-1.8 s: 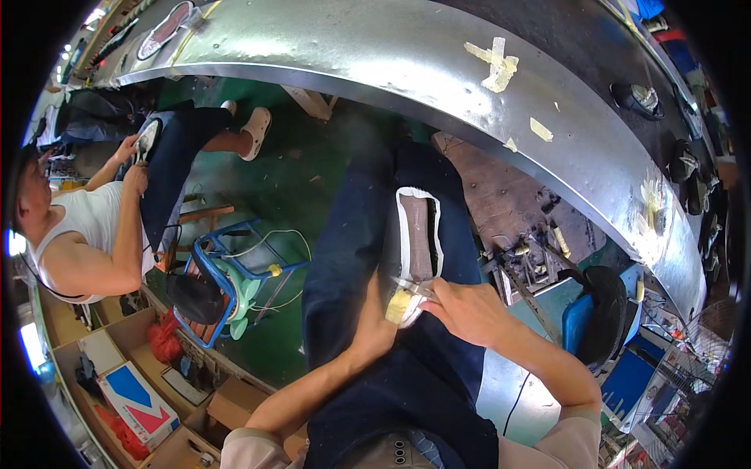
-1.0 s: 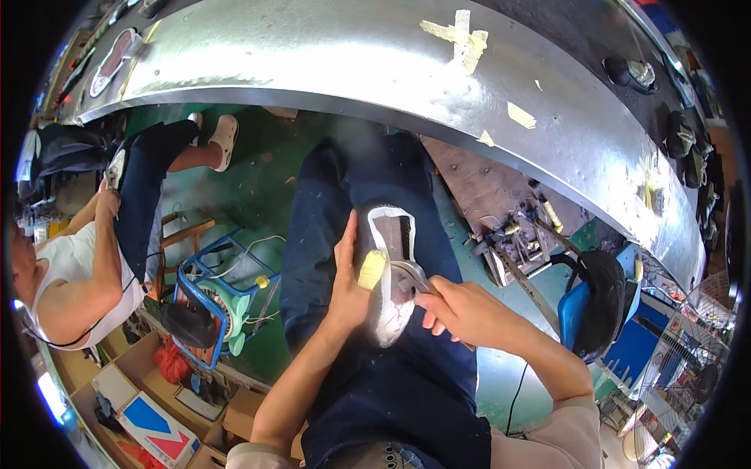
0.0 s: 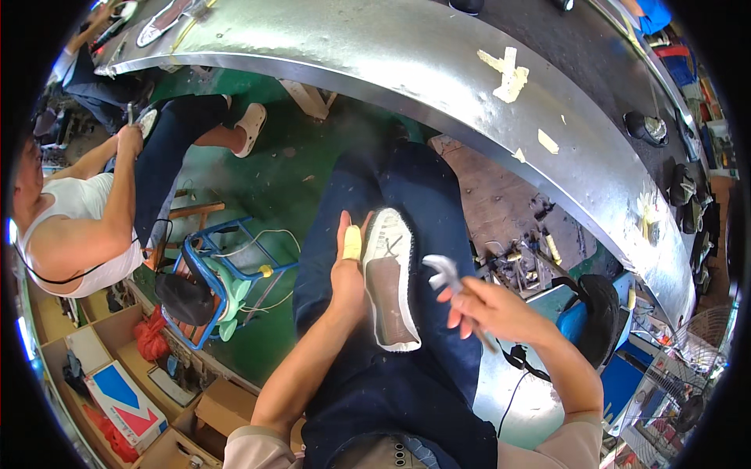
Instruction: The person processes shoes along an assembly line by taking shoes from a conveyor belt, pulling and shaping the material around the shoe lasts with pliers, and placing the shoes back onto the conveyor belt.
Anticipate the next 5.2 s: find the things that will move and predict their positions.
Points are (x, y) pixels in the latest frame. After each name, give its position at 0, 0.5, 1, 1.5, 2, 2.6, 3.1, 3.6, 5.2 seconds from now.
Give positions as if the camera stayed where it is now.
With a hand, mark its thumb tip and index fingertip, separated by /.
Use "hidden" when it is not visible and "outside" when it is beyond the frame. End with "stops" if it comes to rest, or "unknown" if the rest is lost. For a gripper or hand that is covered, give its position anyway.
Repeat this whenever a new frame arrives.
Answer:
metal lasting pliers: (453, 285) (430, 272) (401, 271) (406, 297) (414, 281) (404, 259) (416, 226) (565, 140) (591, 133)
black loafer on green-dotted last: (391, 279) (412, 263) (390, 259) (387, 256) (404, 255) (390, 254) (398, 259) (393, 264) (620, 115)
left hand: (355, 230)/(359, 211) (397, 251)/(389, 216) (370, 248)/(376, 219) (390, 250)/(372, 227) (423, 303)/(368, 226) (377, 238)/(373, 216) (415, 262)/(389, 216) (362, 227)/(404, 231) (449, 213)/(424, 143)
right hand: (454, 297)/(445, 301) (426, 295)/(441, 289) (412, 287)/(427, 283) (419, 317)/(432, 307) (422, 295)/(435, 284) (401, 275)/(407, 280) (419, 247)/(434, 245) (569, 170)/(578, 147) (613, 146)/(597, 137)

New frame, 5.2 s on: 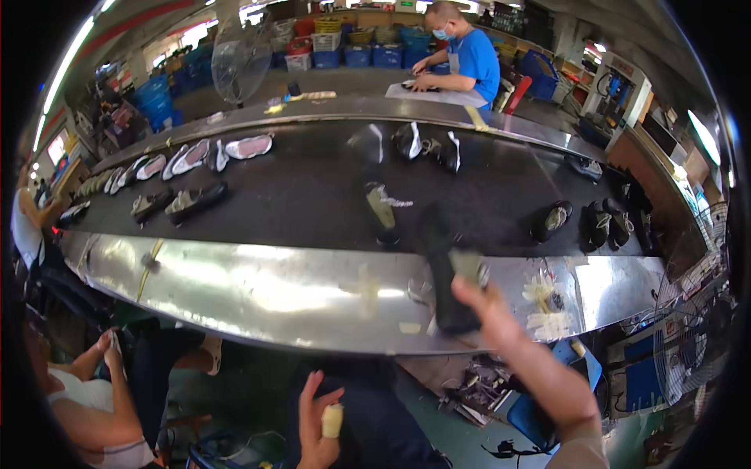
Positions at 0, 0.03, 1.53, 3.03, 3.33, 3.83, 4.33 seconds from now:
metal lasting pliers: (425, 300) (425, 300) (425, 300) (435, 300) (378, 408) (366, 440) (372, 404)
black loafer on green-dotted last: (449, 272) (467, 248) (409, 208) stops
black loafer on red-dotted last: (446, 151) (446, 151) (446, 151) (361, 425) (367, 419) (370, 421) (372, 427)
black loafer on red-dotted last: (383, 212) (383, 212) (282, 263) (278, 289) stops
left hand: (346, 408)/(318, 372) (334, 404)/(309, 372) (294, 330)/(253, 302) (291, 425)/(331, 417) (304, 420)/(325, 414) (317, 413)/(342, 417) (326, 410)/(314, 388)
right hand: (451, 303)/(452, 289) (468, 264)/(469, 258) (473, 138)/(475, 143) (443, 324)/(440, 297) (368, 423)/(381, 419) (357, 463)/(352, 441) (361, 420)/(367, 410)

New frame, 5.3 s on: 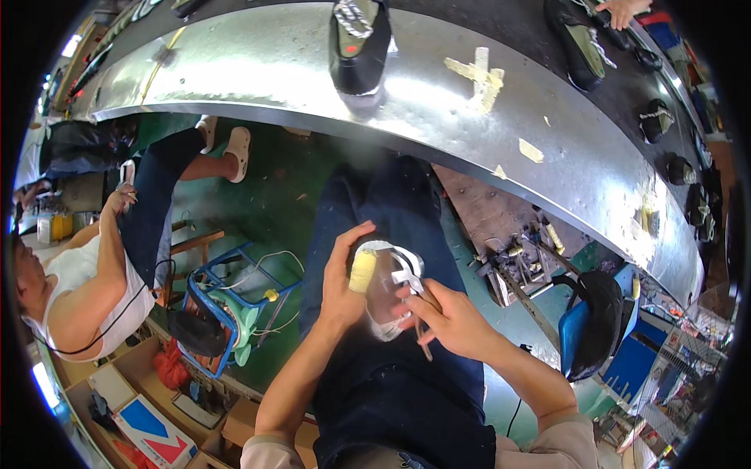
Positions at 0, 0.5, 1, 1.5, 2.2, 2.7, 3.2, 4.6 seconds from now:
metal lasting pliers: (414, 287) (416, 293) (400, 288) (547, 157) (547, 157) (547, 157) (510, 204) (431, 261)
black loafer on red-dotted last: (385, 290) (382, 288) (377, 292) (398, 276) (406, 270) (405, 289) (407, 306) (401, 309)
left hand: (379, 259)/(372, 227) (376, 275)/(372, 236) (370, 280)/(357, 240) (394, 342)/(381, 267) (403, 276)/(416, 280) (364, 237)/(392, 240) (394, 281)/(394, 245) (400, 277)/(401, 244)
right hand: (409, 296)/(401, 295) (402, 296)/(400, 306) (414, 303)/(420, 284) (448, 272)/(443, 282) (428, 281)/(408, 284) (497, 234)/(489, 245) (504, 240)/(496, 248) (436, 287)/(447, 273)

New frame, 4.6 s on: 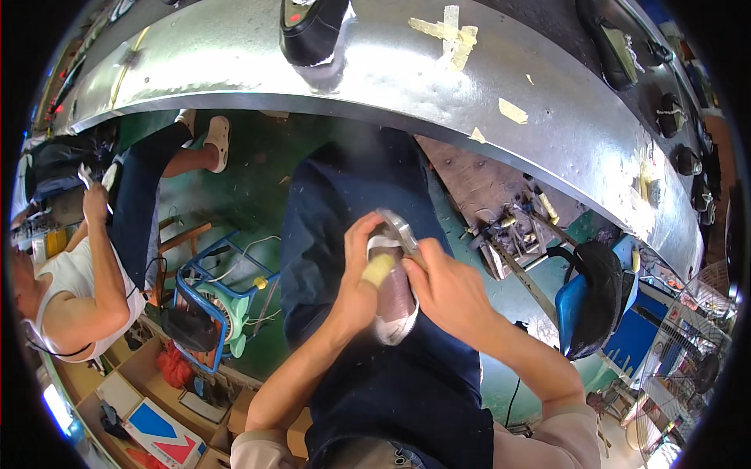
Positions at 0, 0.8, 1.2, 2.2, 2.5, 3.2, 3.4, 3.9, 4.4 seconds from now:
metal lasting pliers: (406, 238) (404, 320) (398, 264) (436, 333) (465, 285) (329, 270) (349, 267) (435, 236) (407, 285)
black loafer on red-dotted last: (392, 287) (392, 281) (396, 280) (396, 284) (388, 267) (339, 239) (336, 239) (346, 262) (386, 268)
left hand: (379, 256)/(379, 220) (383, 285)/(361, 232) (400, 287)/(361, 230) (397, 294)/(360, 236) (389, 285)/(372, 214) (336, 282)/(306, 234) (334, 280)/(304, 233) (326, 220)/(347, 211) (353, 248)/(371, 230)
right hand: (416, 266)/(427, 250) (405, 338)/(421, 329) (406, 283)/(422, 275) (422, 322)/(439, 344) (457, 302)/(458, 301) (350, 285)/(359, 274) (350, 283)/(363, 272) (435, 254)/(427, 256) (424, 297)/(430, 286)

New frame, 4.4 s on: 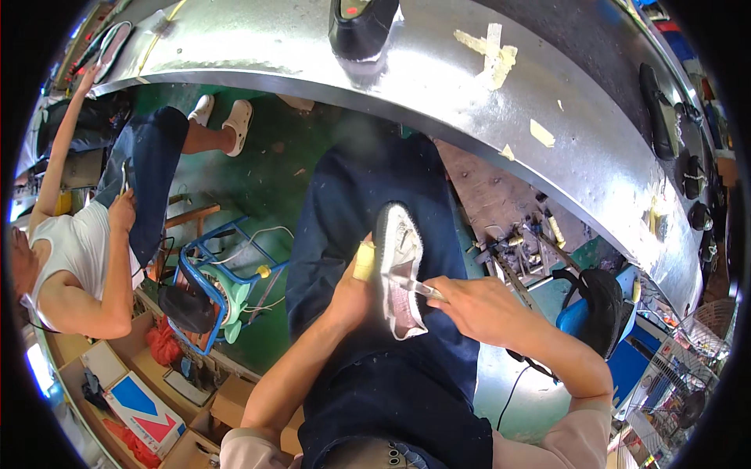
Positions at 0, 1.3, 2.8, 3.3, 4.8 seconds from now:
metal lasting pliers: (420, 288) (425, 267) (623, 146) (613, 77) (410, 229)
black loafer on red-dotted last: (399, 271) (397, 269) (609, 66) (637, 72) (637, 72)
black loafer on red-dotted last: (363, 27) (363, 27) (363, 27) (377, 7) (388, 273)
left hand: (367, 247)/(386, 232) (383, 268)/(369, 225) unknown
right hand: (434, 303)/(441, 293) (424, 289)/(435, 282) (622, 89)/(607, 107) (595, 91)/(601, 81) (410, 251)/(421, 228)

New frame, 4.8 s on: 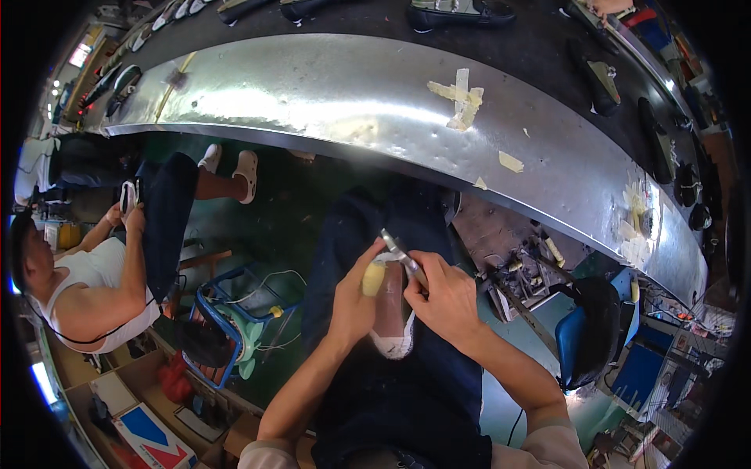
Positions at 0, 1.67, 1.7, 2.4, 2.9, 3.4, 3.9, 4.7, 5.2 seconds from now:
metal lasting pliers: (406, 260) (406, 300) (411, 307) (409, 316) (399, 343) (401, 336) (423, 333) (416, 294) (386, 279)
black loafer on red-dotted last: (391, 303) (386, 314) (388, 315) (397, 309) (406, 306) (390, 299) (399, 294) (402, 303) (395, 301)
left hand: (381, 276)/(380, 245) (391, 270)/(397, 258) (392, 270)/(397, 258) (363, 295)/(371, 270) (372, 327)/(378, 309) (377, 298)/(398, 307) (389, 328)/(370, 297) (395, 298)/(372, 251) (398, 308)/(367, 256)
right hand: (408, 280)/(416, 259) (411, 328)/(422, 318) (414, 332)/(424, 322) (433, 330)/(434, 321) (416, 356)/(430, 349) (402, 351)/(414, 348) (423, 352)/(439, 344) (421, 312)/(432, 305) (403, 296)/(411, 285)

